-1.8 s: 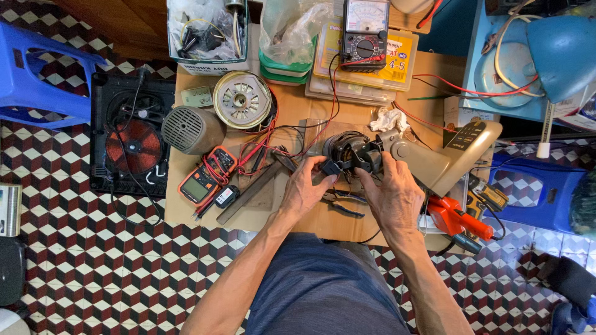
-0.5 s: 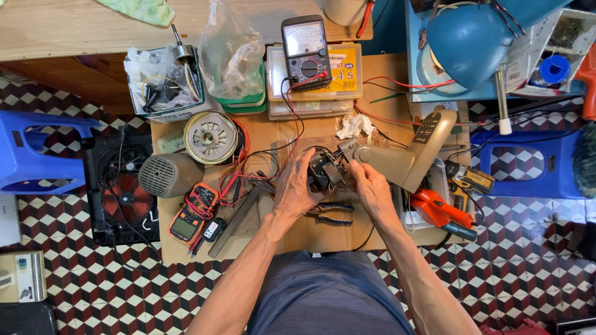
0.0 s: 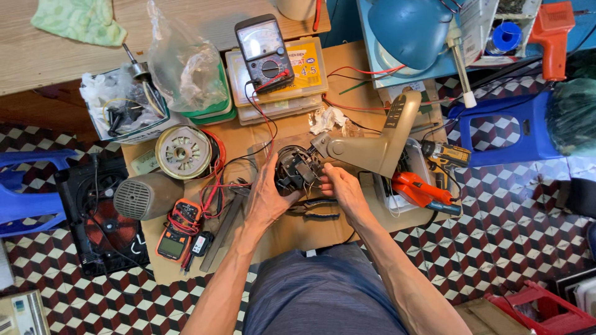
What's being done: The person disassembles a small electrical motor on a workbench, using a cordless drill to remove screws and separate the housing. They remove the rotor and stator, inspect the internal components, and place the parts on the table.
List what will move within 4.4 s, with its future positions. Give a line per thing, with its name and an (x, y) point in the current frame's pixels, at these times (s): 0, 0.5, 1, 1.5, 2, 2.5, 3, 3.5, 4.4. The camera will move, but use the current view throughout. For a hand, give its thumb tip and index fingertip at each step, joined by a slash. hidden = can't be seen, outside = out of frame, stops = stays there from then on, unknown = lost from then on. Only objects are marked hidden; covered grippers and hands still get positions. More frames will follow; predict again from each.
fan motor with copper windings: (298, 170) (299, 171) (304, 172) (298, 177) (299, 185) (299, 210) (296, 209) (291, 198) (291, 187)
grey-beige fan base with control panel: (380, 147) (379, 144) (395, 141) (392, 146) (404, 165) (417, 201) (409, 226) (390, 248) (348, 246)
left hand: (302, 193)/(275, 151) (307, 195)/(277, 152) (296, 222)/(299, 217) (283, 192)/(292, 188) (281, 199)/(288, 195) (277, 219)/(290, 214) (284, 212)/(287, 202) (286, 201)/(291, 189) (284, 186)/(289, 176)
right hand: (328, 166)/(321, 173) (327, 162)/(331, 145) (322, 161)/(319, 137) (321, 169)/(322, 144) (322, 179)/(326, 153) (327, 199)/(337, 172) (326, 205)/(338, 182) (318, 204)/(337, 181) (323, 197)/(322, 185)

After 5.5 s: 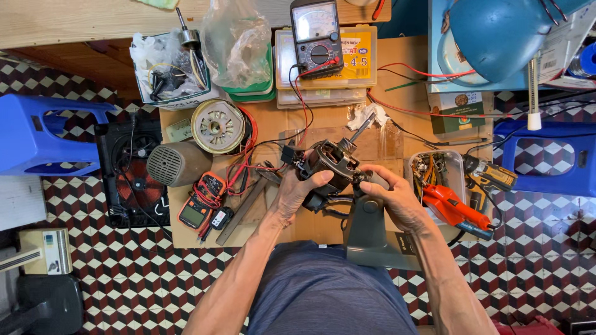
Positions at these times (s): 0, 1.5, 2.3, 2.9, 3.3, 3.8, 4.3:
fan motor with copper windings: (327, 169) (336, 157) (332, 156) (336, 153) (338, 155) (335, 154) (331, 152)
grey-beige fan base with control panel: (374, 236) (366, 216) (359, 208) stops
left hand: (328, 175)/(328, 156) (350, 169)/(337, 150) (338, 160)/(330, 152) (337, 153)/(330, 144) stops
right hand: (364, 186)/(360, 171) (351, 169)/(345, 143) (396, 145)/(392, 132) (524, 197)/(507, 192) (452, 181)/(450, 178) (440, 177)/(441, 176) (471, 147)/(478, 147)

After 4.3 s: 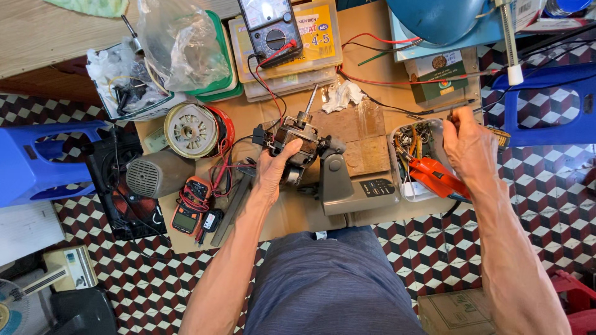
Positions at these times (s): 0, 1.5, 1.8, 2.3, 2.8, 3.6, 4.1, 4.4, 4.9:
long thin metal tool: (477, 110) (319, 141) (318, 141) (320, 140) (327, 147) (327, 145) (329, 143) (379, 142) (442, 117)
right hand: (445, 119)/(453, 119) (319, 157)/(323, 156) (318, 150)/(324, 148) (321, 148)/(324, 142) (332, 161)/(333, 154) (333, 160)/(337, 157) (335, 151)/(347, 156) (386, 148)/(385, 151) (435, 131)/(443, 124)

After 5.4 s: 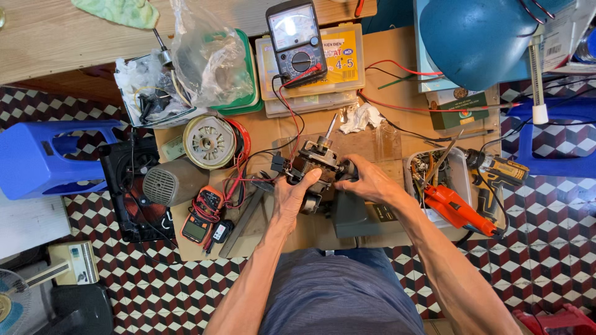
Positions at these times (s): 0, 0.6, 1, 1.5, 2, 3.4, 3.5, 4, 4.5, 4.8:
fan motor with copper windings: (313, 170) (315, 178) (310, 185) (311, 205) (310, 209) (307, 222) stops
grey-beige fan base with control panel: (359, 214) (363, 228) (360, 243) (359, 265) (359, 269) (359, 266) (358, 265) (352, 268) (352, 261) (348, 261)
left hand: (317, 174)/(311, 167) (314, 189)/(314, 182) (304, 203)/(309, 188) (298, 222)/(308, 188) (295, 225)/(307, 191) (299, 232)/(310, 198) (301, 231)/(312, 199) (299, 231)/(310, 197) stops
right hand: (338, 189)/(343, 158) (343, 193)/(345, 170) (346, 209)/(350, 180) (347, 227)/(353, 198) (349, 228)/(358, 198) (367, 216)/(369, 196) (368, 215)/(369, 195) (369, 213)/(370, 194) (371, 207)/(376, 187) (370, 206)/(375, 187)

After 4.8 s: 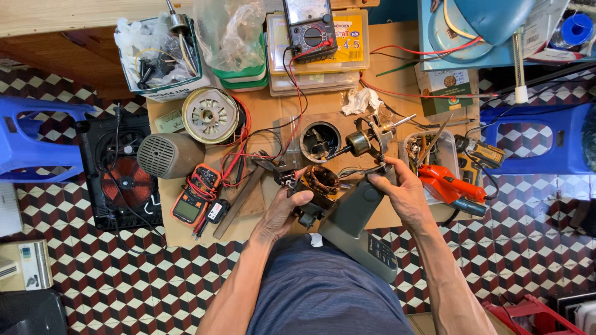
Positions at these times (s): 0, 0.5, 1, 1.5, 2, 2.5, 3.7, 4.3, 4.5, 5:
fan motor with copper windings: (317, 190) (335, 181) (366, 179) (369, 171) (368, 171) (356, 178) (343, 181) (346, 186) (346, 185) (346, 179)
grey-beige fan base with control panel: (356, 229) (358, 226) (378, 230) (384, 219) (384, 219) (376, 220) (377, 211) stops
left hand: (309, 194)/(313, 168) (331, 189)/(331, 162) (376, 186)/(370, 173) (382, 177)/(367, 164) (379, 176)/(362, 166) (361, 183)/(345, 174) (336, 179)/(340, 183) (341, 178)/(335, 181) (343, 177)/(335, 180) (343, 169)/(329, 176)
right hand: (374, 178)/(377, 162) (382, 168)/(385, 154) (402, 174)/(410, 162) (393, 161)/(397, 153) (385, 159)/(388, 151) (383, 161)/(388, 155) (407, 153)/(404, 157) (469, 176)/(471, 174) (480, 185)/(483, 183) (521, 206)/(520, 205)

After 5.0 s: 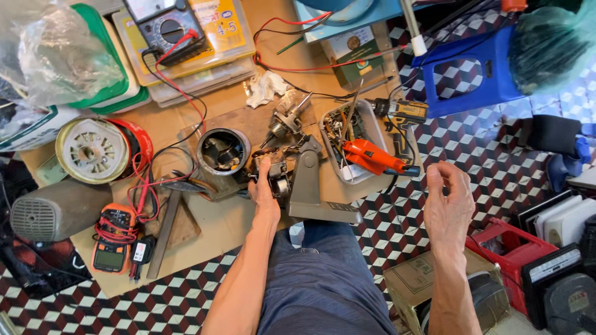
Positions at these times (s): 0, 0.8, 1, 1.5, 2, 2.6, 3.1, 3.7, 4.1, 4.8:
yellow and black cordless drill: (400, 114) (408, 116) (421, 119) (491, 155) (518, 222) (373, 183) (369, 172) (369, 169) (363, 161) (366, 158)
left hand: (265, 162)/(261, 169) (263, 163)/(260, 167) (264, 162)/(258, 168) (260, 160)/(260, 169) (249, 165)/(253, 168) (285, 195)/(276, 186) (322, 209)/(310, 167) (317, 210)/(308, 166) (311, 206)/(309, 165) (309, 205)/(308, 164)
right hand: (432, 168)/(435, 164) (396, 137)/(399, 136) (407, 139)/(410, 138) (471, 179)/(481, 175) (489, 228)/(499, 213) (353, 200)/(361, 184) (349, 190)/(356, 183) (351, 188)/(359, 184) (347, 182)/(354, 178) (344, 178)/(351, 179)

